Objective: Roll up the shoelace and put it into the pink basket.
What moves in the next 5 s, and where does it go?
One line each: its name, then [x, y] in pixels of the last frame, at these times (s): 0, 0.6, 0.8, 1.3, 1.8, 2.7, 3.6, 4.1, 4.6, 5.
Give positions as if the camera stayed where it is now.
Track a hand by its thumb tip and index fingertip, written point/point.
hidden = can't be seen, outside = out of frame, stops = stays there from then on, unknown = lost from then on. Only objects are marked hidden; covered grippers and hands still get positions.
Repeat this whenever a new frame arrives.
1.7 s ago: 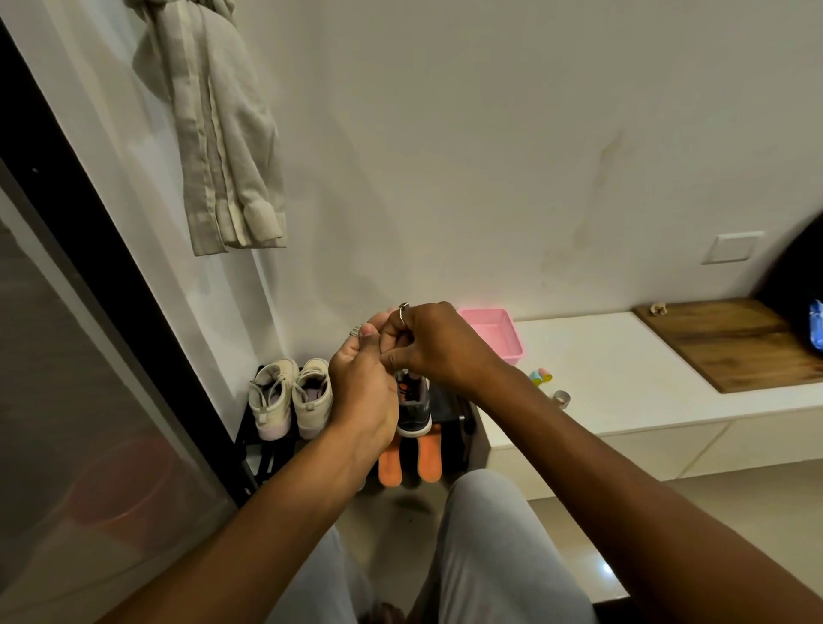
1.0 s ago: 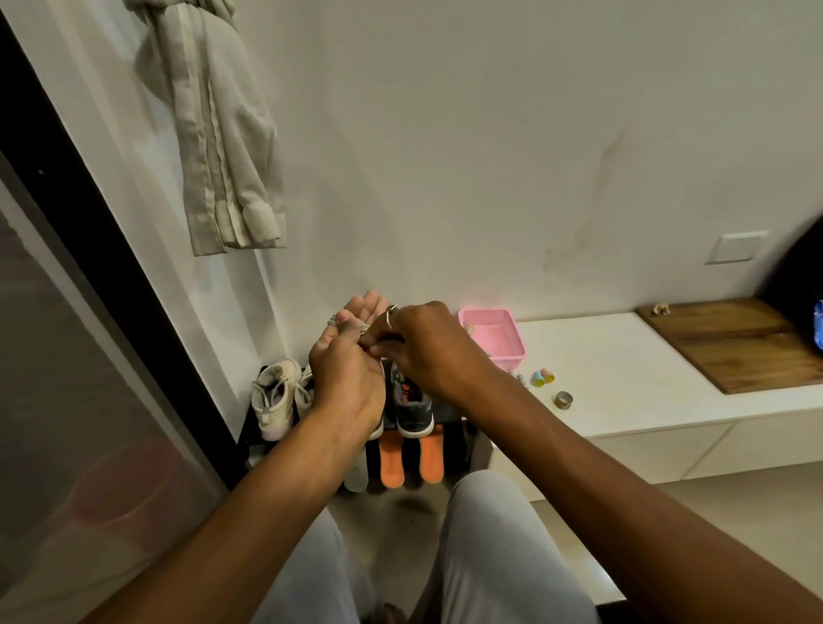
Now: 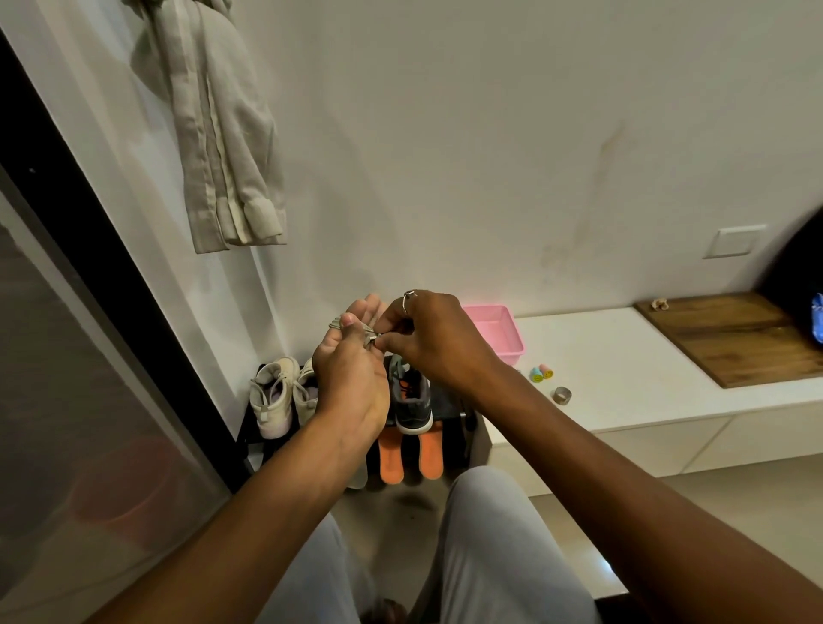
grey shoelace: [366, 333] [357, 320] [345, 323] [356, 332] [365, 331] [349, 313] [371, 317] [374, 316] [377, 320] [380, 320]
left hand: [356, 316]/[369, 304] [356, 311]/[369, 298] [359, 321]/[365, 302] [366, 335]/[369, 310] [371, 330]/[385, 309] [368, 312]/[383, 293] [375, 316]/[391, 295] [398, 314]/[411, 315] [381, 319]/[396, 312] [377, 318]/[393, 306]
right hand: [379, 340]/[379, 334] [372, 307]/[378, 308] [362, 324]/[366, 322] [372, 341]/[370, 333] [372, 340]/[384, 342] [374, 318]/[375, 316] [375, 317]/[393, 306] [395, 328]/[392, 305] [384, 325]/[380, 312] [372, 340]/[395, 330]

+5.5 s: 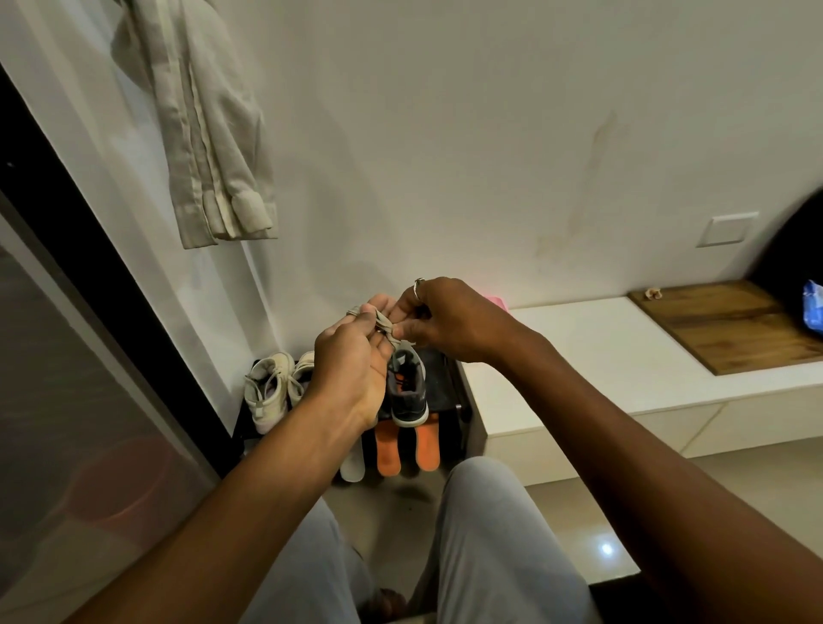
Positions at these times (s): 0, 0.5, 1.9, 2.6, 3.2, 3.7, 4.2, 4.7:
grey shoelace: [382, 322] [367, 318] [406, 332] [444, 309] [477, 313] [477, 331] [474, 344] [477, 346]
left hand: [371, 312]/[386, 298] [364, 313]/[375, 298] [378, 320]/[381, 327] [426, 311]/[426, 334] [472, 299]/[473, 304] [470, 320]/[469, 320] [467, 331]/[462, 326] [471, 326]/[466, 327]
right hand: [394, 330]/[392, 323] [379, 324]/[380, 332] [425, 320]/[419, 320] [456, 303]/[456, 301] [482, 303]/[482, 301] [484, 318]/[484, 315] [478, 336]/[478, 338] [480, 335]/[482, 331]

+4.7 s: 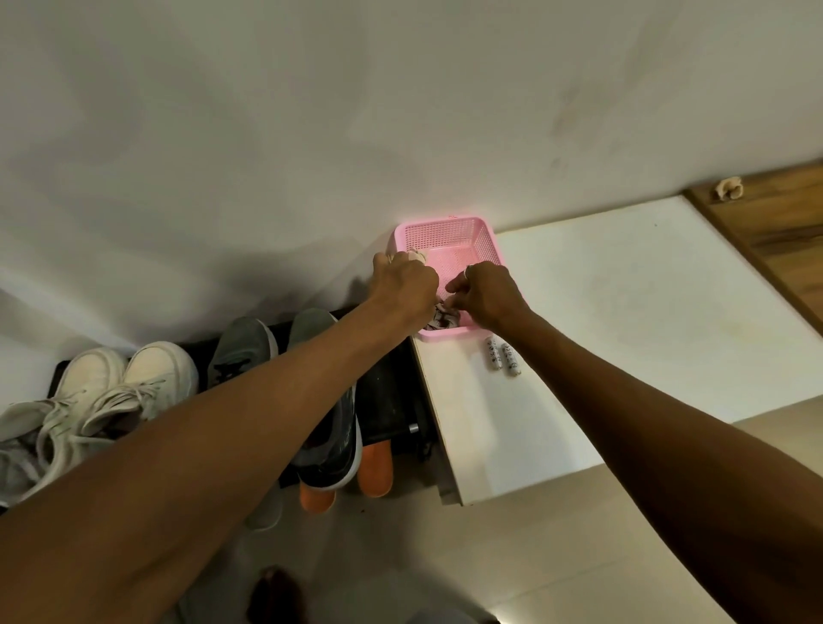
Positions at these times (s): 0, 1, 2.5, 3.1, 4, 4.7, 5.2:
small silver battery: [494, 354] hidden [417, 269] stops
small silver battery: [509, 359] [509, 359] [509, 359] [505, 343] [444, 266] [425, 277] [422, 278]
left hand: [429, 289]/[421, 288] [485, 355]/[502, 341] [426, 262]/[414, 254] [428, 267]/[411, 254] [403, 267]/[399, 263] [403, 278]/[400, 287] [406, 277]/[400, 287]
right hand: [448, 301]/[451, 289] [521, 353]/[523, 356] [516, 348]/[532, 355] [505, 347]/[521, 353] [438, 279]/[442, 280] [420, 282]/[433, 282] [417, 282]/[428, 278]

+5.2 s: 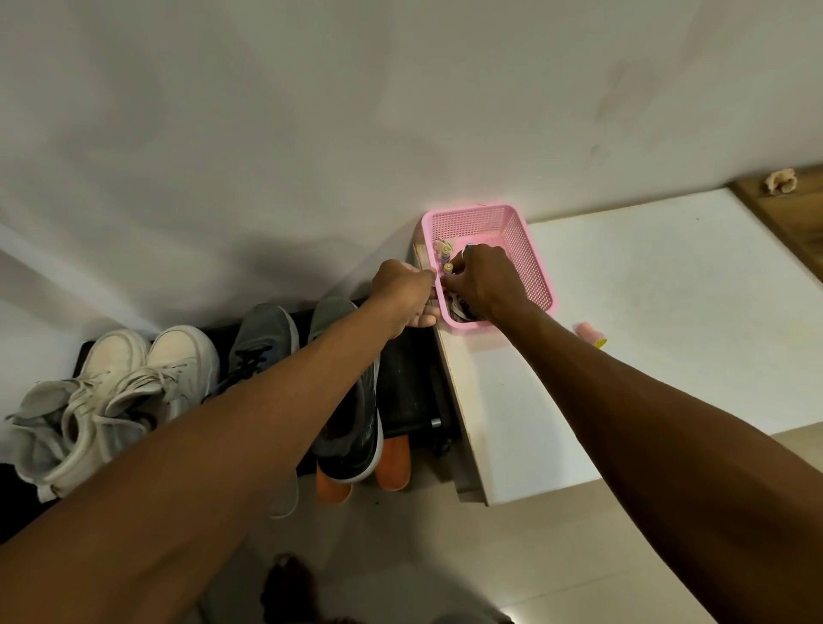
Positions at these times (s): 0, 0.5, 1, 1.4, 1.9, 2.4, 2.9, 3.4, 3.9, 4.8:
small pink spool-shaped toy: [590, 335] [590, 335] [590, 335] [590, 334] [553, 302] [518, 272] [483, 243] stops
small blue spool-shaped toy: hidden hidden [567, 346] [567, 346] [567, 346] [567, 346] [567, 346] [567, 346] [541, 319] [494, 269]
left hand: [433, 267]/[427, 277] [432, 269]/[427, 278] [437, 285]/[437, 293] [438, 299]/[439, 300] [442, 292]/[444, 297] [441, 292]/[448, 300] [440, 292]/[448, 300] [444, 292]/[450, 297] [448, 294]/[448, 297] [450, 299]/[452, 302]
right hand: [443, 273]/[454, 269] [444, 277]/[459, 267] [578, 271]/[576, 287] [582, 331]/[591, 319] [587, 271]/[586, 262] [491, 237]/[485, 233] [499, 231]/[494, 212] [572, 314]/[583, 307] [565, 331]/[574, 314] [498, 261]/[496, 248]

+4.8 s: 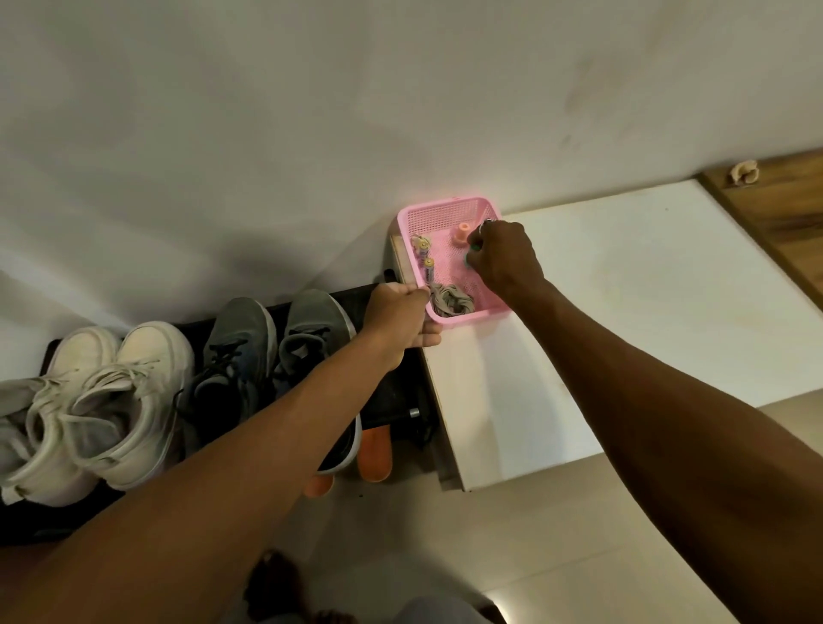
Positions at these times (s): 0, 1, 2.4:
small brown tape roll: [586, 377] [586, 377] [483, 276]
left hand: [426, 288]/[429, 292] [438, 322]/[439, 317] [431, 317]/[432, 313]
right hand: [474, 251]/[472, 238] [559, 298]/[561, 290] [481, 276]/[474, 253]

